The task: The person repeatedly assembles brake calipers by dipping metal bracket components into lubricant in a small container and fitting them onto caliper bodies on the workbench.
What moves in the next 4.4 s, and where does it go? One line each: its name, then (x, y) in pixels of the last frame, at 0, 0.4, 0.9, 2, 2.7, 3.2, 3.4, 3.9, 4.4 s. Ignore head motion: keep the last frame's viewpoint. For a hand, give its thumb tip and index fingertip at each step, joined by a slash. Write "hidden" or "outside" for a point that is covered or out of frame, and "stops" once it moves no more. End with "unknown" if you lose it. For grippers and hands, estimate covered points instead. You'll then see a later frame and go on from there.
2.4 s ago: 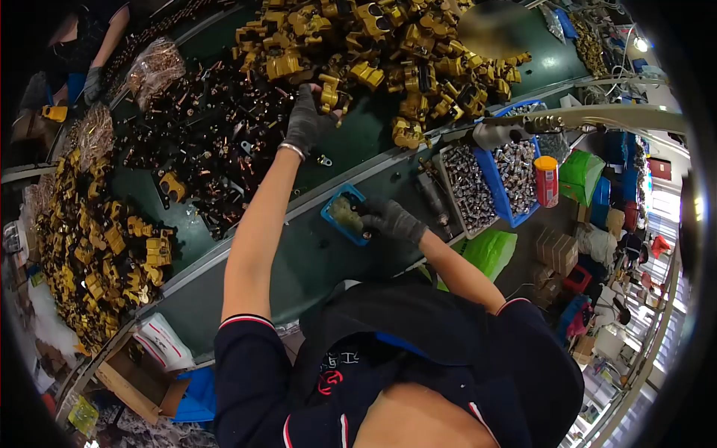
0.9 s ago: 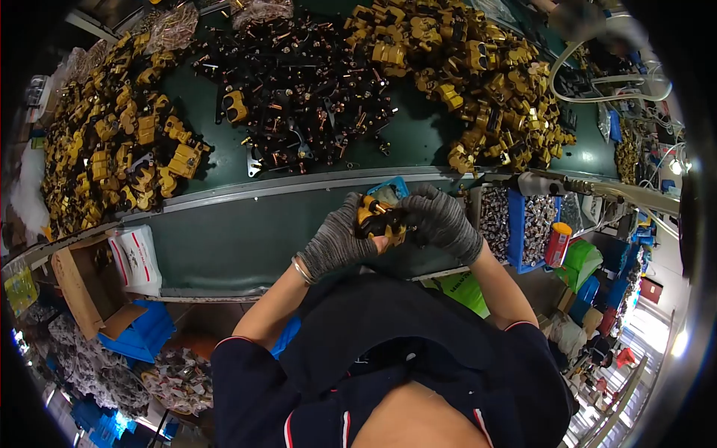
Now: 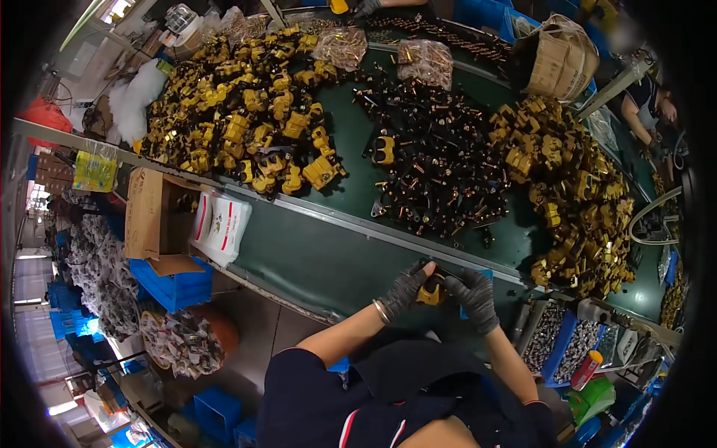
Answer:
gold brake caliper body: (429, 290) (259, 125) hidden hidden hidden hidden hidden hidden hidden
black metal bracket with pins: (441, 281) (269, 137) hidden hidden hidden hidden hidden hidden hidden
gold brake caliper body: (543, 272) (543, 272) (543, 272) (543, 271) (450, 269) (455, 293) (466, 296) (471, 299) (391, 225)
black metal bracket with pins: hidden hidden hidden (504, 334) (474, 288) (486, 284) (485, 305) (484, 300) (395, 216)
left hand: (433, 267)/(439, 270) (239, 118)/(259, 118) (222, 91)/(222, 100) (530, 273)/(552, 268) (447, 276)/(445, 256) (454, 304)/(447, 275) (466, 313)/(461, 278) (473, 320)/(464, 285) (385, 225)/(381, 216)
right hand: (449, 283)/(449, 277) (466, 272)/(479, 246) (472, 272)/(478, 259) (505, 332)/(505, 327) (476, 296)/(476, 288) (489, 295)/(490, 286) (486, 307)/(489, 295) (488, 303)/(492, 293) (472, 236)/(479, 225)

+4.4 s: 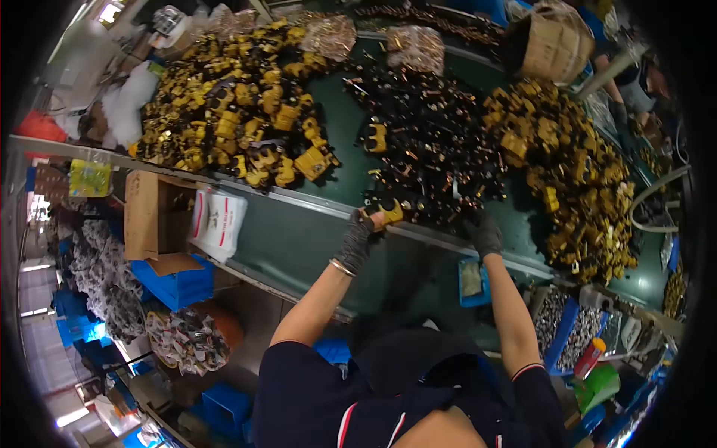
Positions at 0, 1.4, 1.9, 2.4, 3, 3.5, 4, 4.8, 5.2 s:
gold brake caliper body: hidden (515, 130) (462, 239) (474, 248) (466, 254) (312, 103) hidden hidden hidden
black metal bracket with pins: hidden (477, 274) (503, 268) (489, 259) (483, 257) (324, 108) hidden hidden hidden
gold brake caliper body: hidden hidden hidden hidden hidden hidden (541, 174) (530, 173) (396, 233)
left hand: (377, 213)/(374, 205) (518, 148)/(515, 118) (459, 225)/(468, 230) (480, 261)/(473, 231) (479, 271)/(467, 240) (297, 96)/(315, 96) (396, 95)/(396, 90) (530, 183)/(525, 158) (384, 226)/(400, 222)
right hand: (469, 222)/(476, 211) (475, 283)/(474, 279) (504, 276)/(505, 263) (492, 271)/(497, 260) (488, 265)/(487, 258) (486, 241)/(500, 224) (490, 192)/(492, 178) (499, 247)/(501, 242) (509, 247)/(511, 238)

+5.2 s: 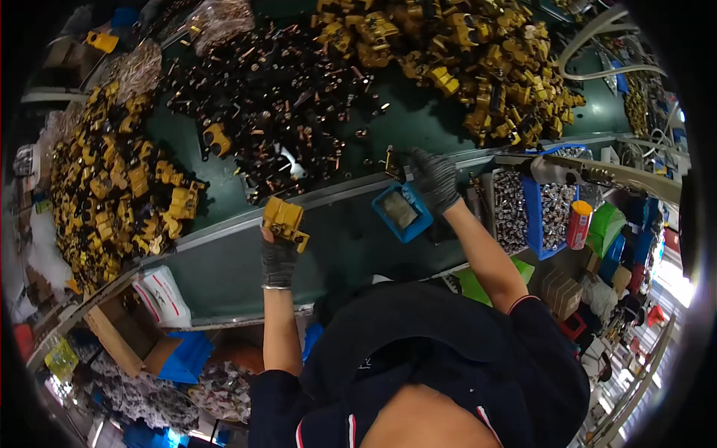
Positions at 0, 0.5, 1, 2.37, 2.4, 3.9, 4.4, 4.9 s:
gold brake caliper body: (285, 222) (283, 251) (269, 242) (360, 234) (363, 235) hidden hidden hidden
black metal bracket with pins: (401, 166) (392, 163) (402, 211) (380, 220) (381, 219) hidden hidden hidden
gold brake caliper body: hidden hidden hidden hidden hidden (449, 62) (437, 91) (396, 160)
black metal bracket with pins: hidden hidden hidden hidden hidden (444, 211) (394, 204) (439, 212)
left hand: (262, 230)/(282, 208) (290, 246)/(258, 230) (264, 241)/(264, 233) (380, 247)/(349, 220) (381, 247)/(349, 220) (449, 88)/(461, 82) (428, 141)/(438, 109) (397, 168)/(398, 145)
right hand: (415, 162)/(413, 151) (402, 161)/(395, 153) (404, 216)/(403, 212) (390, 227)/(393, 217) (390, 227)/(392, 217) (445, 217)/(447, 207) (397, 217)/(398, 210) (441, 220)/(435, 211)

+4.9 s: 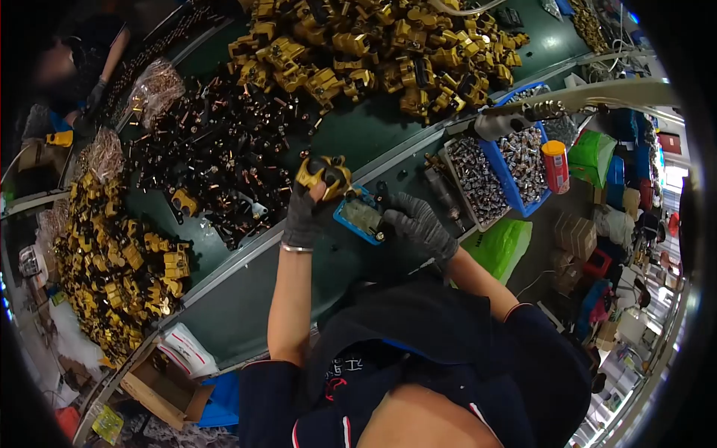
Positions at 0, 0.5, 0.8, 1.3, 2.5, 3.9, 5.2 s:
gold brake caliper body: (324, 176) (305, 236) (308, 242) (292, 260) hidden hidden hidden
black metal bracket with pins: (383, 209) (346, 225) (336, 233) (326, 230) hidden hidden hidden
gold brake caliper body: hidden hidden hidden hidden hidden (323, 89) (278, 257)
black metal bracket with pins: hidden hidden hidden hidden (308, 162) (368, 210) (435, 202)
left hand: (325, 184)/(325, 160) (315, 244)/(298, 222) (319, 252)/(291, 227) (317, 266)/(281, 251) (112, 204)/(114, 192) (338, 97)/(309, 82) (268, 262)/(261, 245)
right hand: (386, 217)/(380, 210) (353, 233)/(349, 221) (346, 239)/(345, 224) (336, 239)/(332, 227) (310, 176)/(325, 170) (378, 221)/(371, 208) (439, 195)/(439, 185)

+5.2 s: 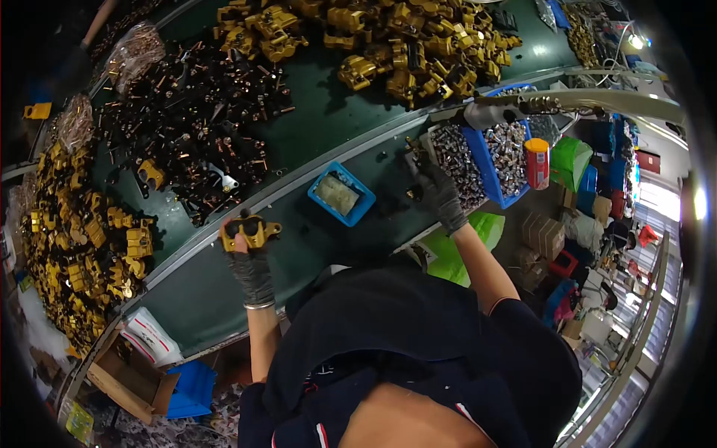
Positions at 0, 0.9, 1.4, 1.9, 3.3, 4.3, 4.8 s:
gold brake caliper body: (249, 233) (244, 261) (258, 251) (270, 249) (144, 217) hidden hidden
black metal bracket with pins: (414, 186) (308, 233) (292, 235) (297, 235) (157, 202) hidden hidden
pile of gold caliper bodies: (403, 43) (403, 43) (403, 43) (403, 43) (403, 43) outside (364, 15)
left hand: (238, 238)/(231, 219) (231, 265)/(231, 253) (253, 254)/(242, 235) (274, 255)/(257, 232) (126, 231)/(135, 209) outside outside
right hand: (419, 179)/(420, 169) (313, 242)/(310, 233) (300, 240)/(302, 234) (302, 237)/(301, 221) (268, 169)/(261, 163) outside outside

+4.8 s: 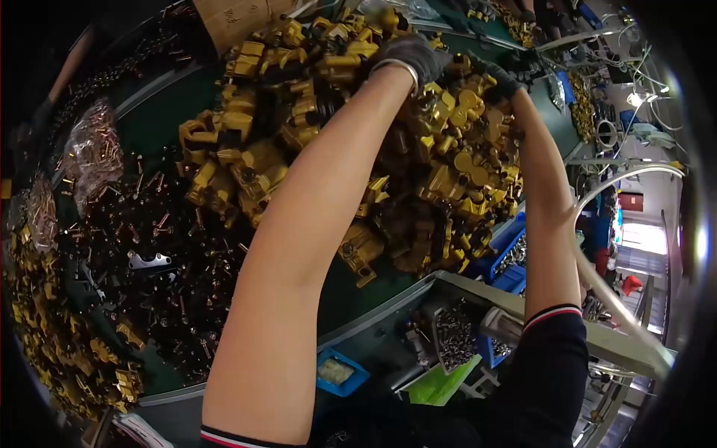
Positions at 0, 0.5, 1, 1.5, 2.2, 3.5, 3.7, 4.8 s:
pile of gold caliper bodies: (381, 140) (393, 176) (377, 215) (388, 229) (387, 255) stops
gold brake caliper body: hidden hidden hidden (245, 371) outside (238, 443) (261, 442) (296, 446)
black metal bracket with pins: hidden hidden hidden hidden hidden (286, 387) (348, 385) (323, 437)
left hand: (448, 59)/(425, 53) (437, 116)/(395, 97) (352, 224)/(328, 161) (238, 377)/(236, 341) outside/(280, 445) outside/(224, 427) outside/(253, 423) outside/(277, 434)
right hand: (475, 64)/(468, 61) (469, 82)/(460, 81) (414, 144)/(421, 119) (416, 178)/(423, 144) outside (295, 396)/(292, 383) (350, 393)/(346, 383) (330, 441)/(328, 429)

